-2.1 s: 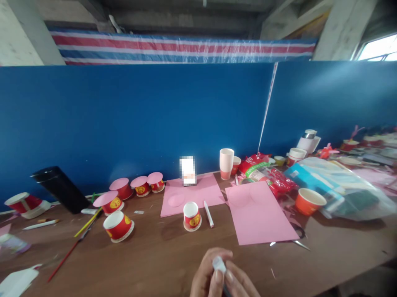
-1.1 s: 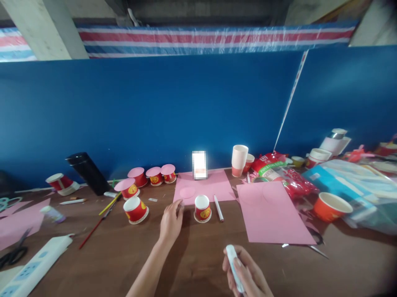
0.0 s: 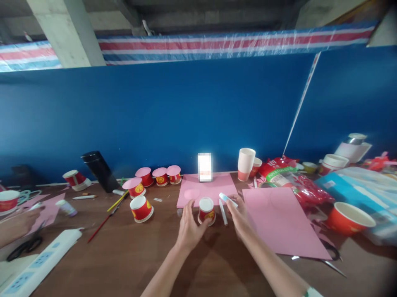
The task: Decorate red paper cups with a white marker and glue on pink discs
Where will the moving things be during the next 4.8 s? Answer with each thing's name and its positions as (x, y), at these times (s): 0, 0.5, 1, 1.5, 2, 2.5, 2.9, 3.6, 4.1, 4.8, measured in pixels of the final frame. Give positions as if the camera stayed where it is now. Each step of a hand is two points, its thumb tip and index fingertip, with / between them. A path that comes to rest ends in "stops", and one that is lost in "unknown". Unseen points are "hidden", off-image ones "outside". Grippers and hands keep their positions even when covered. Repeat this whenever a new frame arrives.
white glue stick: (228, 201) (229, 209) (221, 214) (228, 211) (227, 213) (228, 211) (230, 207) (221, 215) (232, 208) (226, 212)
left hand: (204, 217)/(193, 200) (210, 214)/(201, 202) (211, 217)/(202, 205) (208, 214)/(201, 200) (208, 216)/(202, 200) (213, 218)/(203, 203) (213, 218)/(203, 204) (214, 218)/(205, 207) (209, 217)/(202, 203) (208, 220)/(208, 204)
right hand: (227, 198)/(228, 199) (227, 211)/(226, 205) (221, 217)/(219, 210) (229, 210)/(226, 210) (226, 214)/(224, 213) (227, 211)/(226, 210) (229, 208)/(227, 207) (220, 218)/(218, 212) (231, 207)/(229, 210) (224, 209)/(225, 216)

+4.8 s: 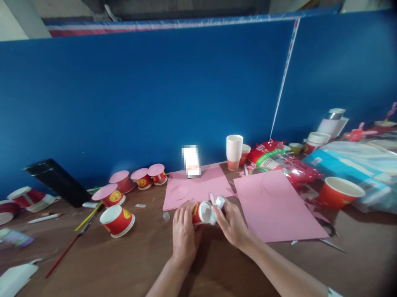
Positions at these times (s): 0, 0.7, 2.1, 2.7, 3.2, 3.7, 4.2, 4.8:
white glue stick: (217, 209) (215, 211) (222, 198) (213, 211) (219, 204) (223, 198) (220, 202) (222, 202)
left hand: (199, 220)/(196, 202) (208, 217)/(200, 209) (209, 221)/(204, 210) (208, 218)/(204, 209) (209, 220)/(204, 209) (208, 222)/(199, 204) (205, 219)/(192, 200) (203, 219)/(191, 200)
right hand: (215, 205)/(217, 213) (213, 214)/(211, 209) (222, 196)/(220, 203) (212, 215)/(208, 209) (218, 204)/(217, 202) (223, 196)/(221, 203) (221, 199)/(218, 203) (221, 201)/(219, 202)

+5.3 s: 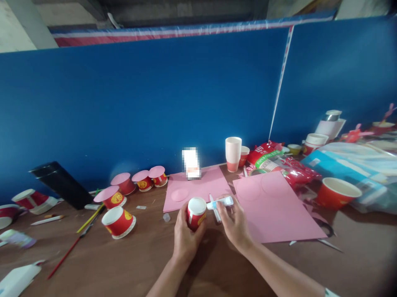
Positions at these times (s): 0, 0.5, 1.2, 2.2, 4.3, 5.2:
white glue stick: (220, 203) (219, 205) (218, 207) (223, 193) hidden (228, 181)
right hand: (219, 203)/(218, 204) (217, 206)/(217, 206) (216, 209)/(215, 208) (223, 193)/(223, 188) unknown

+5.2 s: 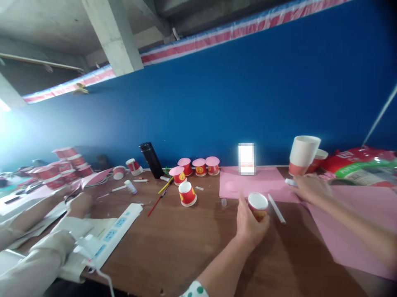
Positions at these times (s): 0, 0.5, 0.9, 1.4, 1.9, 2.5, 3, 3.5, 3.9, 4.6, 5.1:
white glue stick: (293, 183) (300, 181) (314, 197) (296, 203) (297, 203) (290, 203) (293, 202) (283, 212) (281, 213) (276, 211) (292, 179)
translucent glue stick cap: (224, 203) (224, 203) (224, 203) (224, 203) (224, 203) (229, 193) (258, 198) (262, 204) (263, 203) (264, 204) (286, 177)
left hand: (267, 218)/(242, 192) (267, 213)/(241, 189) (255, 204)/(242, 187) (235, 196)/(228, 184) (216, 188)/(211, 184) (232, 191)/(229, 191) (255, 196)/(253, 193) (259, 201)/(255, 200) (260, 202)/(256, 202) (265, 205)/(260, 202) (253, 204)/(241, 190)
right hand: (291, 187)/(294, 185) (291, 183)/(295, 184) (291, 193)/(306, 199) (286, 200)/(285, 200) (287, 198)/(291, 204) (286, 203)/(288, 204) (297, 208)/(291, 198) (288, 216)/(283, 207) (283, 217)/(277, 208) (277, 213)/(270, 202) (294, 181)/(295, 182)

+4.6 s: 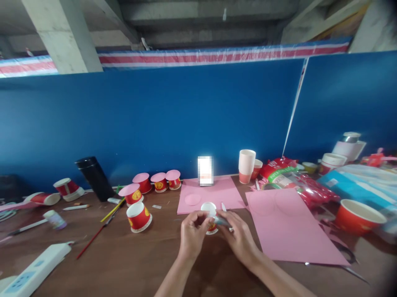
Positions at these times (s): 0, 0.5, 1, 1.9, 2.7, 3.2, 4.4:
white glue stick: (222, 222) (239, 188) hidden hidden (233, 204) stops
translucent glue stick cap: (212, 218) (235, 187) hidden hidden (226, 200) stops
red paper cup: (210, 220) (210, 220) (208, 216) (209, 215) (213, 210) stops
pink paper disc: (193, 199) (193, 199) (193, 199) (199, 191) (224, 236) (218, 248) (201, 210)
left hand: (212, 219)/(209, 216) (205, 219)/(195, 205) (211, 228)/(204, 212) (213, 232)/(204, 208) (225, 237)/(224, 228) (210, 237)/(209, 232) (194, 209)/(192, 206)
right hand: (222, 224)/(216, 215) (240, 190)/(240, 191) (171, 160)/(171, 155) (199, 199)/(198, 184) (228, 238)/(231, 220) (230, 247)/(234, 254) (220, 225)/(220, 203)

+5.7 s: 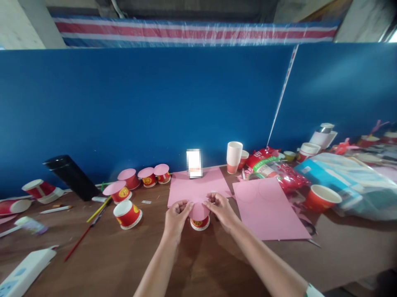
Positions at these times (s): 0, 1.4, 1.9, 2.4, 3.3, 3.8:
left hand: (194, 203)/(190, 201) (198, 210)/(194, 204) (198, 210)/(195, 206) (197, 209)/(195, 205) (193, 209)/(193, 208) (193, 209)/(193, 208)
right hand: (204, 202)/(207, 197) (204, 203)/(206, 198) (206, 199)/(206, 198) (200, 212)/(205, 197) (203, 208)/(204, 197) (206, 203)/(205, 198)

